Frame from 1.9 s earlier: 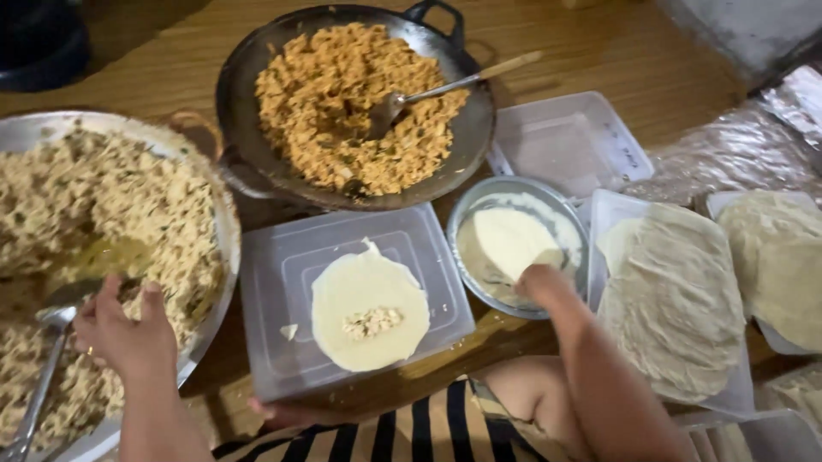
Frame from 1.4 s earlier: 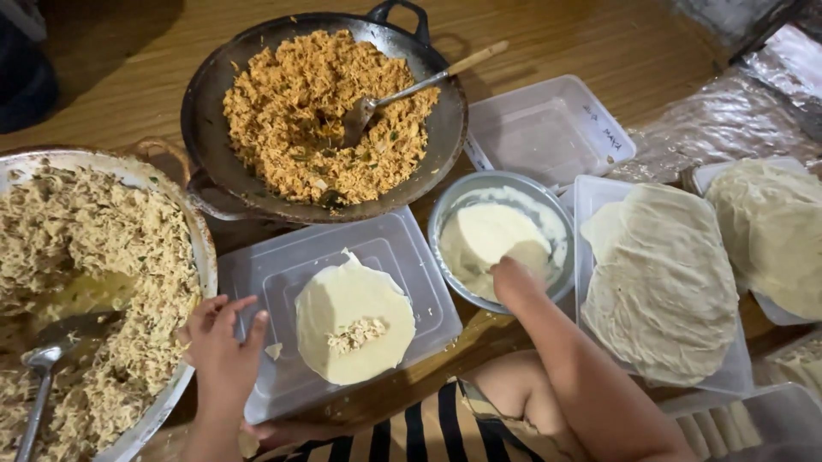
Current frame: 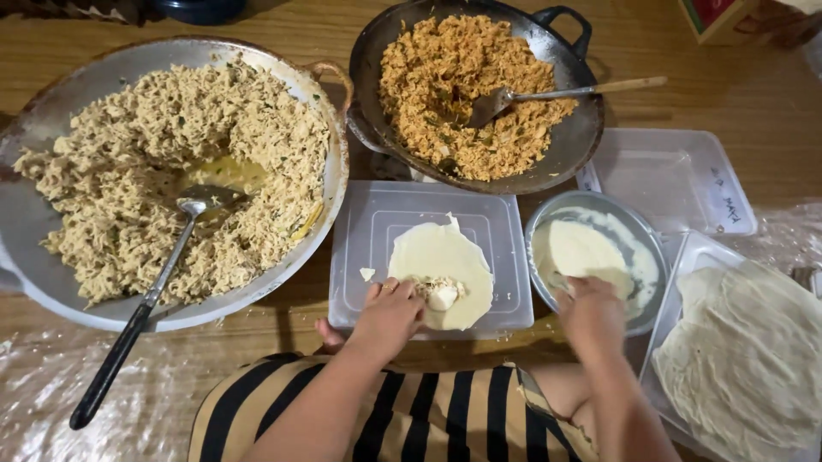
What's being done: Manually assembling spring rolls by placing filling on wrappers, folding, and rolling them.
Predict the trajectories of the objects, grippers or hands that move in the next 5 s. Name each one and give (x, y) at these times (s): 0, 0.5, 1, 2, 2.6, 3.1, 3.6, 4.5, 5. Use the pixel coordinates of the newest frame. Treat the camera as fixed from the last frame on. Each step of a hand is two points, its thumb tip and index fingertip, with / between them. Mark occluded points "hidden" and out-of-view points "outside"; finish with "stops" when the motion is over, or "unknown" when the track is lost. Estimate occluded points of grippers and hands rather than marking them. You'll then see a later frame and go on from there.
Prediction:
round spring roll wrapper: (443, 272) (437, 264) (434, 255) (450, 264) (441, 262) (439, 257) (431, 258) (439, 260) (441, 258)
small metal spoon: (565, 285) (572, 300) stops
left hand: (417, 326)/(415, 320) (414, 287)/(407, 286) (412, 286)/(408, 290) (430, 312)/(436, 292) (430, 310)/(427, 288) (429, 302)/(431, 291) (428, 311)/(430, 290) (432, 289)/(426, 274) (426, 277)/(424, 262)
right hand: (555, 297)/(558, 289) (469, 279)/(469, 276) (431, 307)/(423, 286) (491, 306)/(491, 301) (460, 298)/(453, 295) (447, 301)/(444, 287) (434, 256)/(439, 255) (455, 297)/(454, 277) (459, 278)/(454, 263)

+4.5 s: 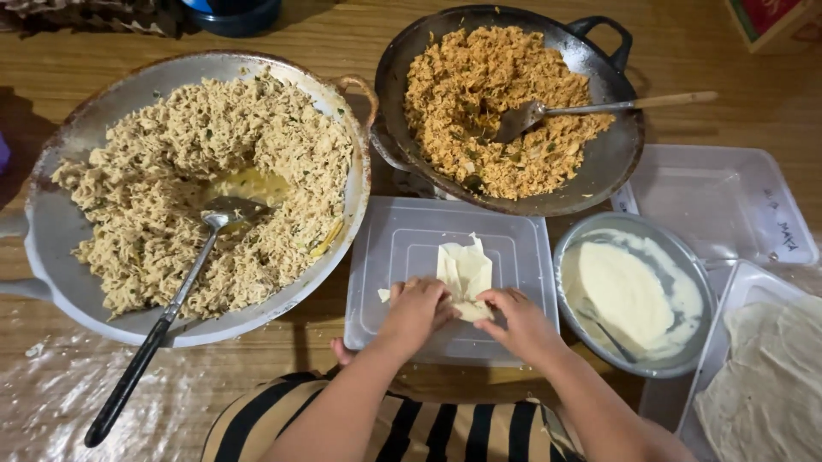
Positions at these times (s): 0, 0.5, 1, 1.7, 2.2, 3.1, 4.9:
round spring roll wrapper: (465, 282) (467, 279) (464, 269) (470, 280) (468, 262) (495, 280) outside
left hand: (456, 313)/(451, 297) (451, 300)/(449, 285) (448, 286)/(449, 269) (446, 278)/(445, 268) (444, 276)/(447, 258) (424, 260)/(493, 258) (336, 259)/(337, 261)
right hand: (480, 323)/(479, 303) (485, 303)/(481, 287) (479, 287)/(470, 270) (488, 279)/(483, 275) (480, 268)/(480, 244) (505, 299)/(501, 264) outside

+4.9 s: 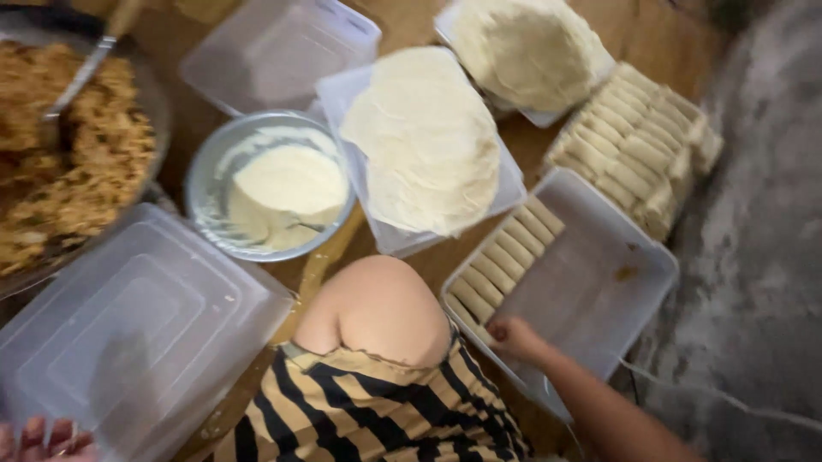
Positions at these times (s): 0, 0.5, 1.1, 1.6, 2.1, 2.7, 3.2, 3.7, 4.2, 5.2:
round spring roll wrapper: hidden hidden (444, 105) (415, 91) (133, 268) outside (71, 383) (76, 403) (137, 367) (71, 400)
small torn wrapper scrap: hidden (84, 423) hidden hidden (19, 452) stops
left hand: (5, 431)/(18, 426) (43, 426)/(46, 411) (31, 428)/(47, 401) outside/(10, 389) (5, 416)/outside outside outside/(101, 451) (168, 417)/(149, 393) (206, 372)/(207, 351) (182, 413)/(168, 386)
right hand: (495, 348)/(492, 334) (480, 143)/(503, 127) (475, 106)/(490, 103) (419, 44)/(422, 55) (107, 229)/(108, 228) (18, 324)/(24, 317) (147, 378)/(149, 370) outside outside outside

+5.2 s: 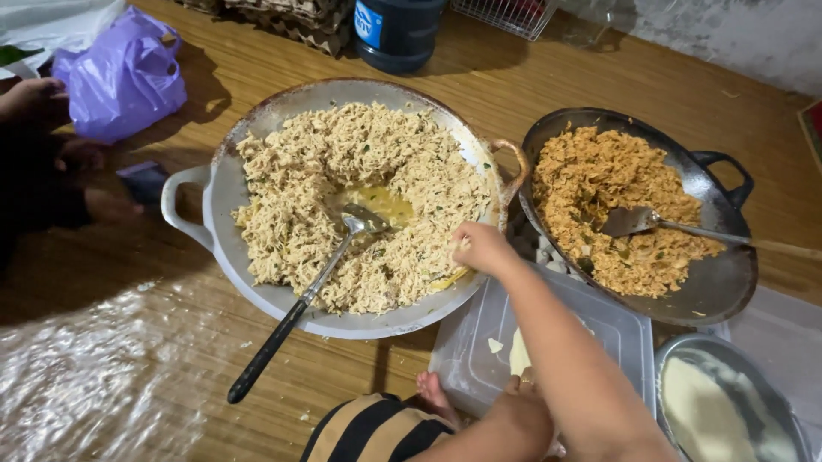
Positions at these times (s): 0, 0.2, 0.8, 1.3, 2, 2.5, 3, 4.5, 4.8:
round spring roll wrapper: (520, 349) (530, 349) (584, 360) (599, 356) stops
pinch of pale shredded filling: (462, 244) (478, 246) (550, 373) (564, 381) (560, 364) (563, 362) (570, 367) (559, 385) (565, 380)
left hand: (545, 436)/(542, 405) (548, 427)/(548, 403) (541, 364)/(542, 352) (549, 384)/(544, 369) (550, 367)/(543, 368) (558, 368)/(555, 370) (568, 371)/(561, 366) (538, 372)/(536, 359) (553, 386)/(549, 362)
right hand: (461, 260)/(454, 248) (474, 261)/(468, 246) (566, 392)/(554, 375) (582, 391)/(572, 370) (567, 380)/(568, 370) (574, 375)/(572, 369) (573, 375)/(574, 367) (571, 397)/(566, 372) (573, 393)/(570, 370)

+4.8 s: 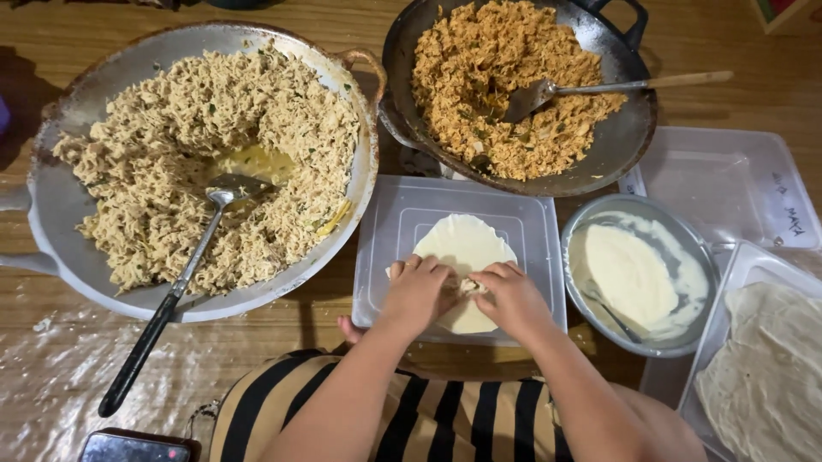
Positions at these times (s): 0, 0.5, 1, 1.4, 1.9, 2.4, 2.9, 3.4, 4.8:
round spring roll wrapper: (465, 263) (465, 263) (460, 265) (463, 305) (479, 272) (479, 281) (479, 281) (479, 281) (466, 273)
small metal spoon: (613, 314) (613, 314) (613, 314) (613, 314) (631, 301) (649, 288) (609, 299) (575, 289) (607, 324)
left hand: (455, 297)/(450, 275) (454, 299)/(454, 277) (452, 302)/(454, 284) (459, 299)/(454, 288) (458, 288)/(453, 276) (442, 283)/(441, 273) (443, 280)/(439, 272) (434, 274)/(433, 269) (447, 313)/(436, 309)
right hand: (477, 297)/(471, 276) (483, 290)/(475, 282) (488, 267)/(484, 263) (408, 225)/(409, 213) (566, 252)/(565, 243) (660, 308)/(653, 305) (628, 316)/(616, 313) (593, 319)/(586, 310) (488, 317)/(492, 318)

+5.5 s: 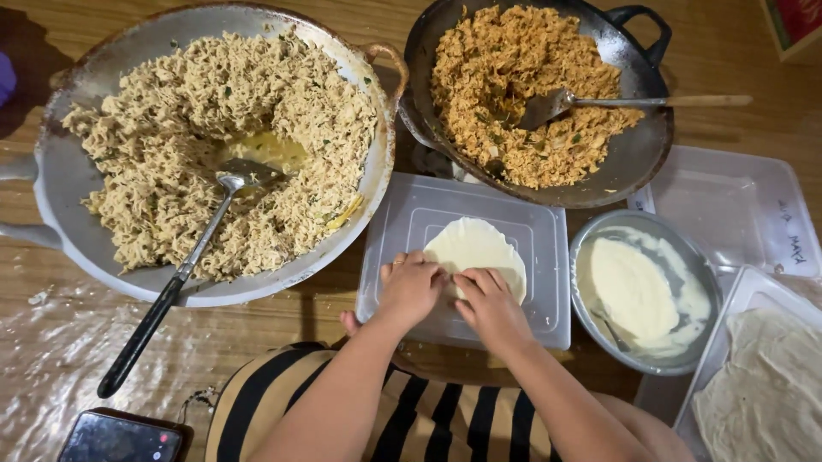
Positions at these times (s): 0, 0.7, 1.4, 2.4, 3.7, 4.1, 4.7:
round spring roll wrapper: (474, 257) (488, 265) (493, 260) (483, 260) (487, 249) (485, 244) (490, 251)
left hand: (445, 279)/(441, 280) (452, 299)/(458, 293) (500, 328)/(495, 291) (466, 306)/(468, 288) (472, 263)/(469, 246) (471, 264)/(469, 247) (471, 257)/(470, 241)
right hand: (459, 304)/(457, 280) (511, 315)/(510, 289) (519, 307)/(519, 299) (486, 295)/(479, 281) (502, 267)/(496, 258) (503, 270)/(493, 247) (506, 268)/(505, 250)

